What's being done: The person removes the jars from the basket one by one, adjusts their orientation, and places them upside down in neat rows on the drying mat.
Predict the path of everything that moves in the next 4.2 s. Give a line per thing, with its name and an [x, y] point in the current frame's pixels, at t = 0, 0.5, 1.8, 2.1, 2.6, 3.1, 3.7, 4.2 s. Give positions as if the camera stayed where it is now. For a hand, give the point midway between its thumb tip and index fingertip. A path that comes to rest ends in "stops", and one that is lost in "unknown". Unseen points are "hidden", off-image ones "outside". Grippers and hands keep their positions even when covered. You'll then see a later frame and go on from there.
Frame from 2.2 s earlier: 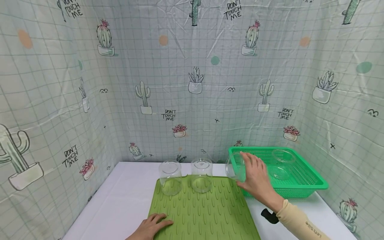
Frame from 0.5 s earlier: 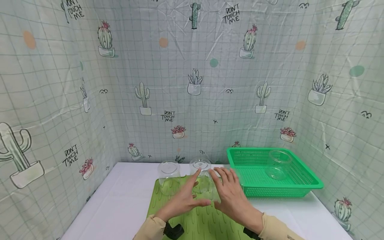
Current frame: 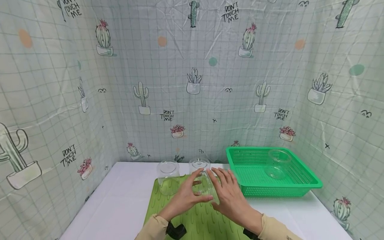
clear plastic jar: [215, 185] [211, 183] [206, 184] [202, 184] [196, 183] [186, 185] [172, 197] [168, 201]
left hand: [208, 179] [203, 177] [192, 178] [187, 180] [173, 206] [169, 233] stops
right hand: [211, 187] [216, 176] [215, 178] [212, 177] [209, 172] [195, 176] [177, 187] [168, 191]

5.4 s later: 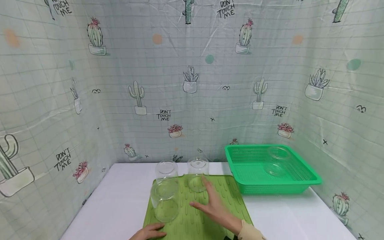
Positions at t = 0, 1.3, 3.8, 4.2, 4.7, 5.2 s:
clear plastic jar: [277, 161] [277, 161] [265, 151] [251, 155] [236, 161] [221, 178]
right hand: [198, 186] [279, 155] [267, 145] [253, 148] [235, 160] [219, 177]

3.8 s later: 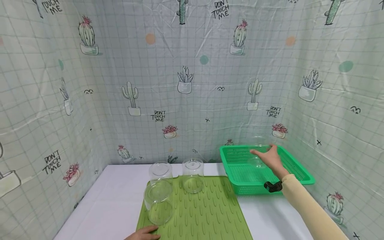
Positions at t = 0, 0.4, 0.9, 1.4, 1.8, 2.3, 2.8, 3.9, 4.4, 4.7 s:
clear plastic jar: [259, 152] [244, 156] [229, 162] [214, 180] [212, 180] [211, 179] [210, 178] [210, 178] [207, 179] [205, 180]
left hand: [160, 239] [172, 221] [192, 184] [203, 173] [202, 175] [196, 174] [195, 173] [191, 188] unknown
right hand: [261, 146] [247, 149] [229, 161] [212, 179] [209, 181] [220, 159] [227, 162] [220, 166] [216, 167] [215, 168]

